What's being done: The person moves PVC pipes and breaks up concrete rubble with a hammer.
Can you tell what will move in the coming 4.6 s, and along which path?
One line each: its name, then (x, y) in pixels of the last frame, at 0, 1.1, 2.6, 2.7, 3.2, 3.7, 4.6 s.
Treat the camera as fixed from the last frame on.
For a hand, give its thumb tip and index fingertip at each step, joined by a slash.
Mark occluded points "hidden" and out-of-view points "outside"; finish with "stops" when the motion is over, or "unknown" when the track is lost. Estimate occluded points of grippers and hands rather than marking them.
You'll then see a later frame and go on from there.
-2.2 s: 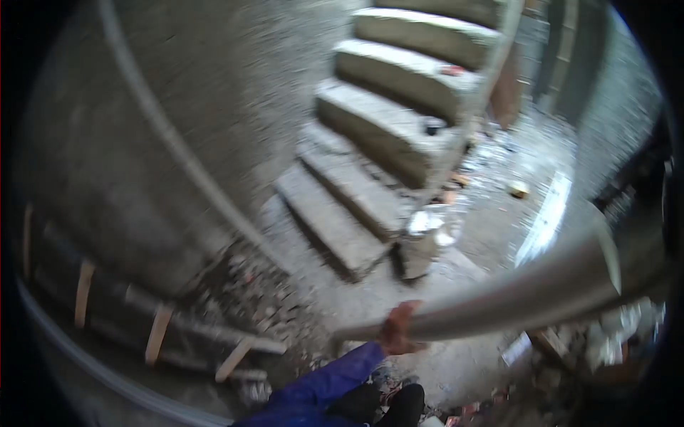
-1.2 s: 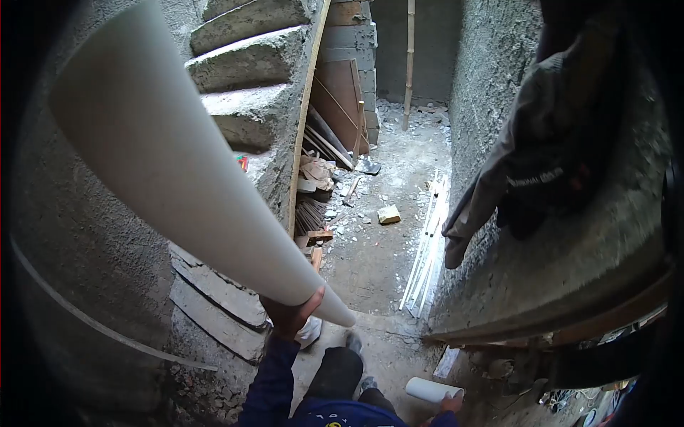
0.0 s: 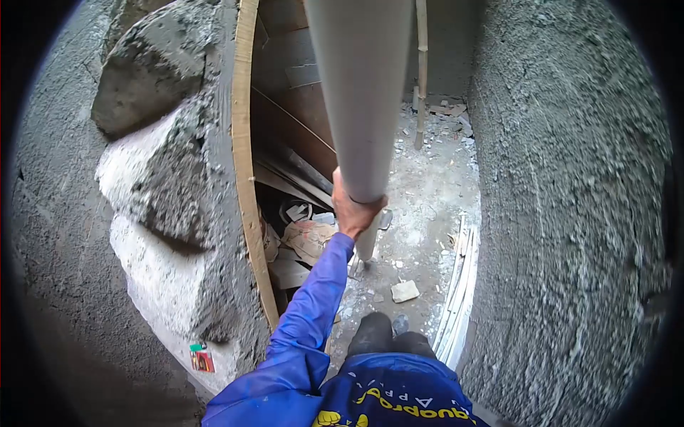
long white PVC pipe: (363, 155) (325, 103) hidden hidden hidden hidden hidden
short white PVC pipe: hidden (457, 264) (452, 41) (447, 37) (421, 35) (395, 37) (353, 63)
left hand: (384, 194)/(353, 165) (335, 117)/(321, 110) (442, 38)/(437, 49) (437, 34)/(434, 44) (419, 37)/(413, 41) (400, 40)/(387, 41) (358, 61)/(348, 66)
right hand: (463, 365)/(474, 362) (463, 265)/(472, 269) (464, 38)/(464, 38) (458, 35)/(459, 35) (423, 28)/(419, 31) (394, 34)/(392, 36) (356, 70)/(357, 73)

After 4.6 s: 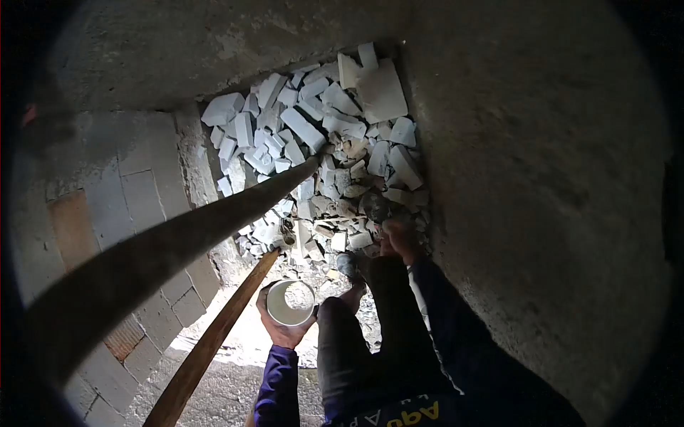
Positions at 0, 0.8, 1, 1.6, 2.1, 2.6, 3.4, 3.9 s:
short white PVC pipe: (291, 302) (323, 222) (333, 221) (317, 204) (310, 215) (311, 216) (331, 169) (353, 136)
broken white concrete block: (344, 124) (342, 123) (337, 122) (295, 146) stops
crumpled dirty white plastic bag: hidden hidden hidden (330, 126) (329, 127) (338, 140) (387, 122) (357, 143)
left hand: (317, 313)/(269, 288) (327, 218)/(318, 214) (333, 219)/(329, 213) (319, 208)/(311, 193) (318, 226)/(303, 203) (318, 226)/(306, 207) (344, 174)/(321, 159) (342, 148)/(331, 132)
right hand: (385, 225)/(381, 225) (352, 131)/(358, 119) (343, 130)/(348, 121) (334, 130)/(332, 122) (335, 135)/(329, 134) (346, 137)/(338, 135) (391, 135)/(386, 125) (359, 138)/(365, 122)

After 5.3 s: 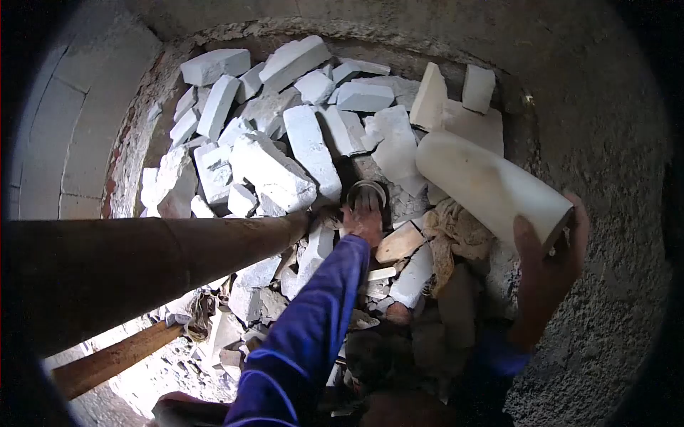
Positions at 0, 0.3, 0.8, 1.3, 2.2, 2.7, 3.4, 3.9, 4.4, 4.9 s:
short white PVC pipe: (492, 192) (480, 191) (464, 195) (446, 192) (349, 206) (337, 213) (343, 221) (364, 205) (369, 191) (370, 180)
left hand: (380, 228)/(376, 203) (389, 209)/(377, 197) (384, 194)/(382, 193) (386, 213)/(380, 200) (346, 326)/(350, 308) (347, 319)/(374, 300) (330, 295)/(323, 267) (382, 229)/(354, 171) (386, 211)/(367, 162) (366, 143)/(367, 141)
right hand: (526, 220)/(564, 195) (523, 220)/(569, 189) (502, 229)/(550, 188) (472, 213)/(516, 167) (354, 213)/(372, 159) (342, 209)/(349, 167) (340, 189)/(358, 150) (345, 164)/(348, 156) (360, 163)/(359, 155) (363, 136)/(360, 139)

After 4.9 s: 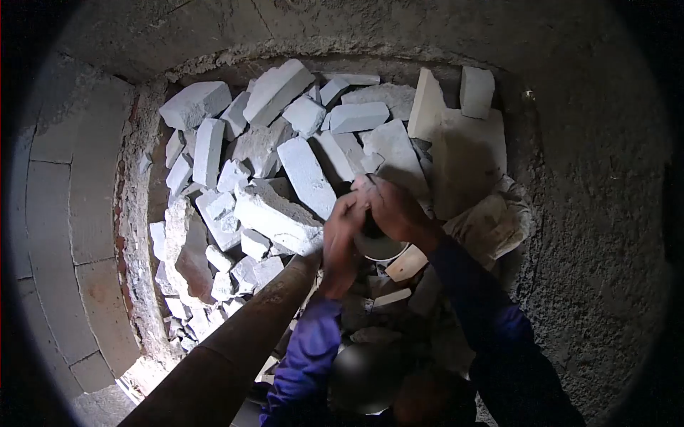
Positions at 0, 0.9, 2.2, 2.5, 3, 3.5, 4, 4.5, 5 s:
short white PVC pipe: (379, 237) (386, 242) (395, 194) (397, 198) (387, 230) (373, 240) (379, 246) (386, 271) (388, 264)
left hand: (371, 207)/(371, 195) (350, 193)/(365, 203) (365, 184)/(371, 200) (368, 189)/(371, 204) (351, 183)/(377, 198) (310, 193)/(344, 183) (323, 188)/(355, 189) (356, 202)/(364, 205) (363, 205)/(358, 205)
right hand: (366, 190)/(363, 189) (365, 198)/(368, 191) (388, 206)/(388, 199) (382, 203)/(387, 210) (392, 204)/(383, 196) (398, 160)/(395, 141) (345, 186)/(354, 154) (366, 199)/(367, 187) (375, 204)/(381, 207)

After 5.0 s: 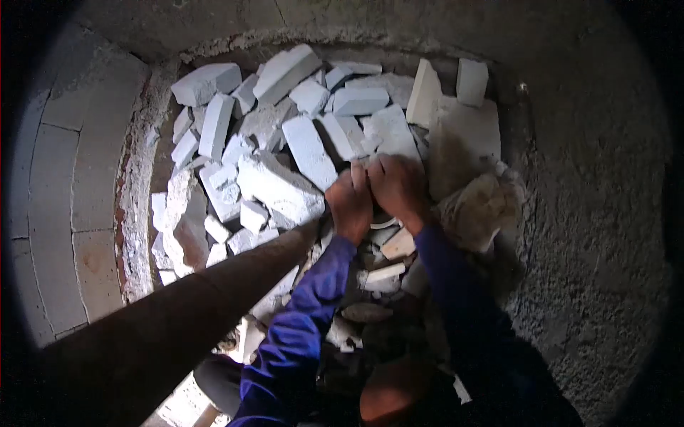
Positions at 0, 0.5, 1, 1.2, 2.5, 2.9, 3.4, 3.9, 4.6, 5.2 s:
short white PVC pipe: (382, 215) (382, 249) (385, 235) (387, 245) (325, 326) (317, 362) (317, 362) hidden hidden hidden
crumpled dirty white plastic bag: (481, 211) (481, 211) (481, 211) (481, 211) (497, 210) (477, 201) (452, 174) (382, 195) (374, 204) (384, 174)
left hand: (361, 168)/(356, 170) (369, 179)/(364, 177) (370, 171)/(363, 163) (372, 174)/(365, 169) (374, 260)/(359, 227) (433, 220)/(421, 191) (381, 184)/(359, 167) (355, 215)/(348, 193) (350, 236)/(339, 218) (356, 215)/(338, 196)
right hand: (371, 166)/(378, 172) (373, 175)/(377, 179) (375, 176)/(377, 175) (378, 170)/(381, 174) (564, 245)/(566, 187) (574, 210)/(531, 155) (506, 188)/(527, 152) (398, 258)/(403, 216) (376, 200)/(371, 180) (389, 241)/(401, 210)

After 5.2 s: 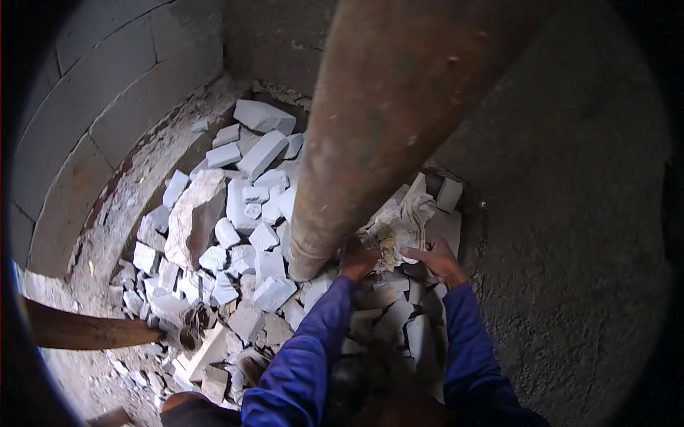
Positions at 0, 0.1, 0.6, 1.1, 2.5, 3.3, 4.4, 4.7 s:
crumpled dirty white plastic bag: (400, 224) (400, 224) (396, 221) (401, 229) (402, 238) hidden hidden hidden
left hand: (373, 248)/(363, 233) (372, 247)/(366, 235) (373, 249)/(371, 237) (380, 250)/(373, 239) (371, 280)/(369, 277) (331, 364)/(329, 359) unknown
right hand: (406, 255)/(410, 243) (401, 252)/(405, 236) (388, 246)/(401, 223) (397, 260)/(408, 251) (404, 239)/(405, 249) (407, 253)/(403, 260) outside unknown

